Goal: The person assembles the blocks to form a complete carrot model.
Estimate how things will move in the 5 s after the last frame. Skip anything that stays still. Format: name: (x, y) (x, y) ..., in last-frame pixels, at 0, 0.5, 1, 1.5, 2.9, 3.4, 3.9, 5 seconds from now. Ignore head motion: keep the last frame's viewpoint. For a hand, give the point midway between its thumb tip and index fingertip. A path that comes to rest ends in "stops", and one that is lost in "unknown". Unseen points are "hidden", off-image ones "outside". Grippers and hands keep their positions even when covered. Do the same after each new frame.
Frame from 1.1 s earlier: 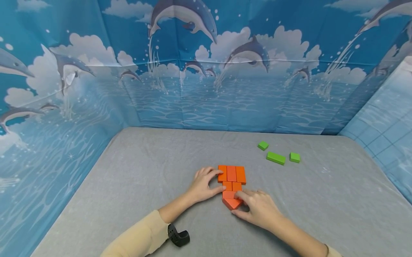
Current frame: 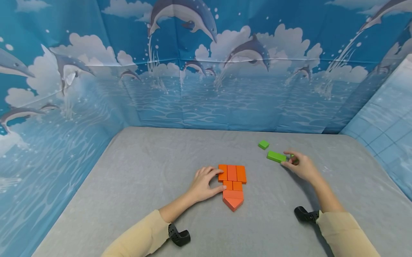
long green rectangular block: (277, 157) (277, 157) (248, 151) (231, 157) (231, 161) stops
right hand: (289, 157) (288, 159) (259, 153) (242, 157) (241, 160) (241, 160) (275, 146) (302, 154)

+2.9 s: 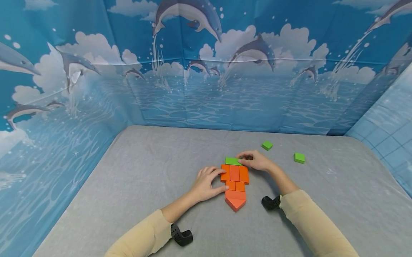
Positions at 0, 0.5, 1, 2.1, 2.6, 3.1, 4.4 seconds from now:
small green square block: (299, 158) (299, 158) (299, 158) (299, 158) (265, 150) (247, 155) (244, 156)
right hand: (244, 160) (244, 160) (279, 147) (306, 156) (273, 150) (255, 156) (254, 157)

